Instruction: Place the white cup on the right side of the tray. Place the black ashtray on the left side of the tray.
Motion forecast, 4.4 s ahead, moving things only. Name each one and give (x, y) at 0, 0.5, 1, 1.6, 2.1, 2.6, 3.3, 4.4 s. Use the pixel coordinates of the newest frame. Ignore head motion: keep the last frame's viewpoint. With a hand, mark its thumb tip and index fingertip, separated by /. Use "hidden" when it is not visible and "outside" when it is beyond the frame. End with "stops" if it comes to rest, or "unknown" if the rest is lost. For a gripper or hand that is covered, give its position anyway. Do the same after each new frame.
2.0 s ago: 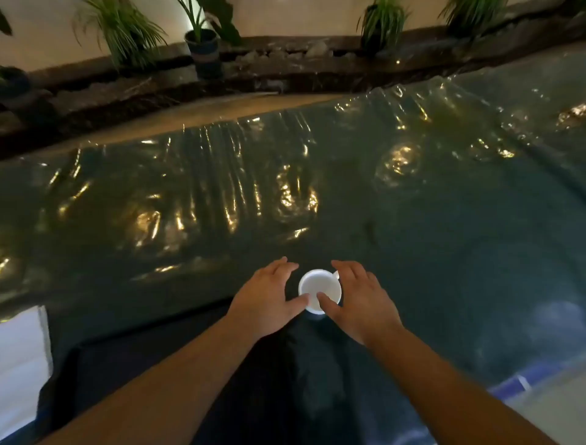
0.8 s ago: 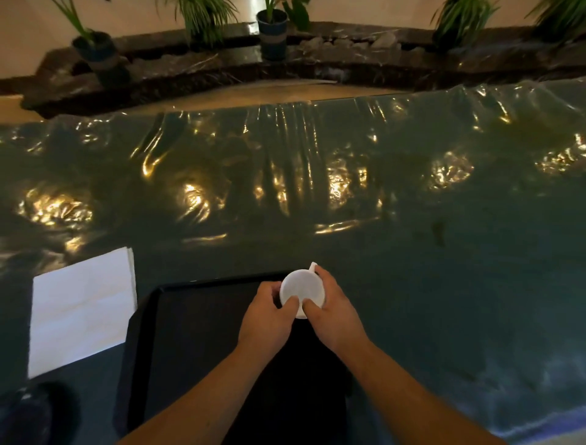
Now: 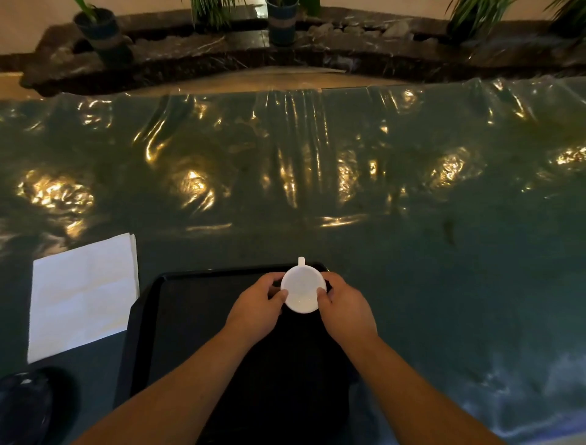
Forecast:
round black ashtray: (22, 410) (22, 410) (22, 410) (22, 410) (22, 410) (7, 426) (94, 355) (204, 324)
left hand: (286, 289)/(286, 274) (289, 290)/(287, 278) (296, 288)/(288, 277) (163, 320)/(137, 287) (28, 385)/outside outside (64, 371)/(56, 349) (204, 368)/(184, 350)
right hand: (323, 286)/(321, 274) (324, 280)/(320, 271) (327, 278)/(332, 265) (168, 325)/(181, 271) (36, 398)/(50, 339) outside/(20, 368) (88, 365)/(124, 303) (211, 351)/(229, 293)

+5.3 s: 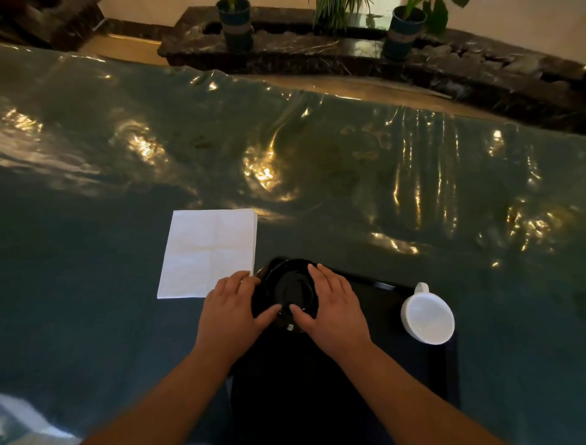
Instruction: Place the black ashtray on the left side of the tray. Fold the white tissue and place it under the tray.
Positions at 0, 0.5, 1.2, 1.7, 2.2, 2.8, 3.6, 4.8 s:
white tissue: (210, 252) (212, 251) (211, 252) (226, 254) (307, 266) (353, 262) (355, 341) (336, 379)
left hand: (277, 305)/(256, 283) (202, 275)/(173, 254) (173, 251)/(172, 258) (180, 241)/(184, 245) (262, 237)/(269, 244) (307, 236)/(306, 240) (306, 351)/(306, 318) (314, 402)/(316, 366)
right hand: (292, 303)/(312, 263) (221, 280)/(241, 243) (227, 245)/(236, 250) (250, 243)/(252, 242) (348, 248)/(339, 249) (410, 268)/(411, 269) (405, 373)/(405, 350) (367, 420)/(363, 382)

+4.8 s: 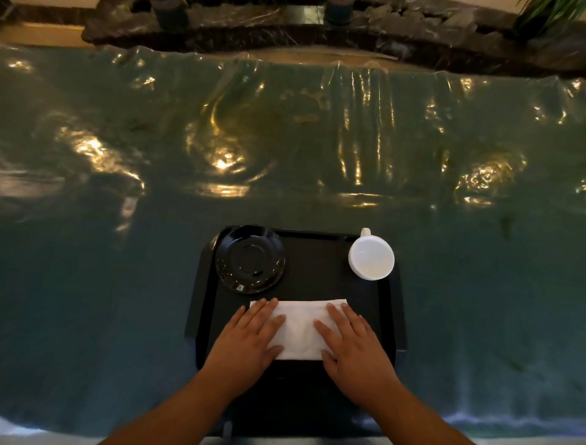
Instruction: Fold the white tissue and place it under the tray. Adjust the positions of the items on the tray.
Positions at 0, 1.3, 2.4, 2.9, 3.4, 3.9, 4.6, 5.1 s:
round black ashtray: (250, 260) (250, 260) (252, 256) (254, 255) (261, 256) (271, 256) (291, 259) (303, 259)
white tissue: (299, 329) (287, 327) (288, 336) stops
left hand: (277, 351)/(277, 320) (267, 314)/(263, 291) (253, 284)/(234, 235) (255, 283)/(235, 233) (263, 283)/(242, 234) (271, 282)/(251, 234) (289, 284)/(269, 236) (299, 285)/(281, 236)
right hand: (326, 356)/(320, 325) (308, 332)/(307, 305) (254, 286)/(260, 256) (255, 285)/(261, 255) (263, 286)/(268, 257) (273, 286)/(277, 257) (291, 288)/(296, 260) (302, 289)/(307, 260)

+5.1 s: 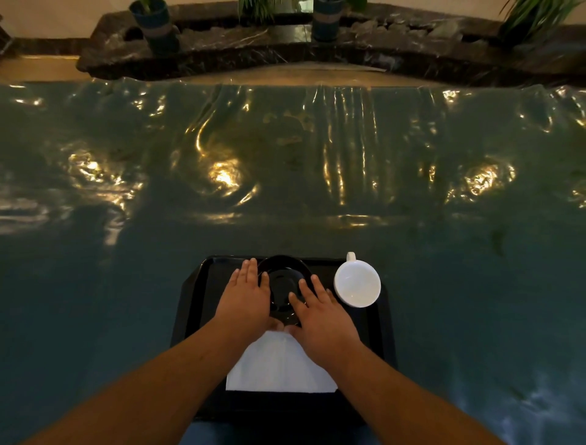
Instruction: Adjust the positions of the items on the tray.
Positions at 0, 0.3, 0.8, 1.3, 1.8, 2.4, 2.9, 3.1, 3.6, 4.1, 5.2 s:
white cup: (357, 283) (357, 283) (357, 283) (357, 283) (358, 283) (354, 281) (355, 277) (354, 280) (354, 277) (354, 275) (342, 272)
left hand: (283, 315)/(264, 264) (288, 315)/(269, 264) (289, 317)/(269, 265) (280, 318)/(258, 265) (348, 271)/(337, 251) (341, 274)/(335, 279) (351, 263)/(336, 245) (341, 263)/(336, 261) (352, 287)/(330, 284) (342, 274)/(334, 283) (290, 319)/(252, 251)
right hand: (285, 321)/(291, 288) (291, 321)/(297, 288) (291, 321)/(298, 288) (280, 318)/(284, 289) (372, 283)/(385, 273) (374, 273)/(376, 278) (382, 270)/(390, 271) (376, 284)/(376, 295) (371, 257)/(379, 271) (376, 262)/(372, 266) (327, 287)/(347, 245)

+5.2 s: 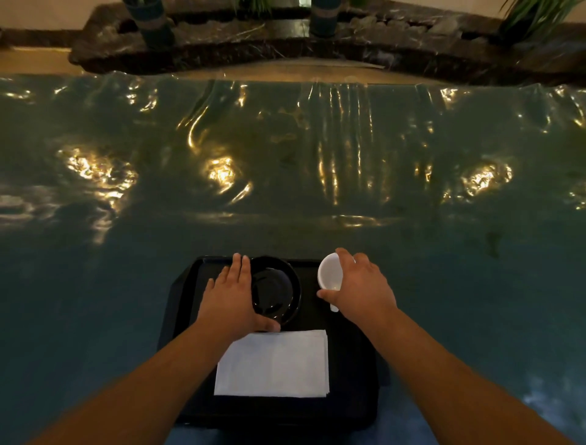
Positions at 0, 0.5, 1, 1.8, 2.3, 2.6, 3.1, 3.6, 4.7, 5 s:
white cup: (335, 274) (316, 275) (318, 275) (321, 274) (321, 274) (321, 274) (321, 274) (321, 274) (308, 276) (310, 275)
round black ashtray: (269, 291) (267, 291) (265, 292) (264, 291) (264, 291) (264, 291) (264, 291) (264, 291) (252, 294) (252, 295)
white tissue: (274, 364) (274, 364) (274, 364) (275, 357) (266, 351) (263, 349) (260, 349) (256, 357) stops
left hand: (280, 323)/(243, 252) (274, 327)/(243, 251) (273, 324)/(242, 258) (237, 374)/(237, 349) (228, 368)/(228, 344) (225, 364)/(225, 341) (224, 363)/(224, 340) (233, 334)/(218, 307) (250, 327)/(214, 268) (220, 361)/(213, 346)
right hand: (319, 290)/(340, 247) (299, 291)/(319, 247) (298, 293)/(323, 242) (304, 382)/(306, 351) (296, 374)/(297, 344) (292, 370)/(294, 339) (292, 368)/(293, 338) (307, 322)/(315, 291) (287, 297)/(321, 249) (284, 366)/(284, 334)

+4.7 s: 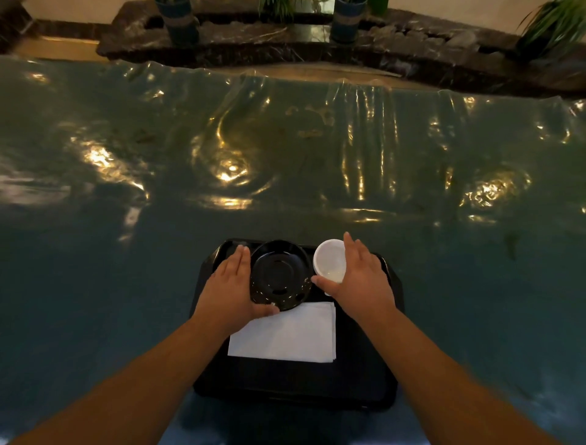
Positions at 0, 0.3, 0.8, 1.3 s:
left hand: (279, 304)/(245, 247) (248, 335)/(241, 322) (257, 339)/(249, 317) (258, 333)/(247, 307)
right hand: (316, 277)/(349, 236) (311, 343)/(310, 314) (322, 349)/(321, 322) (323, 343)/(322, 316)

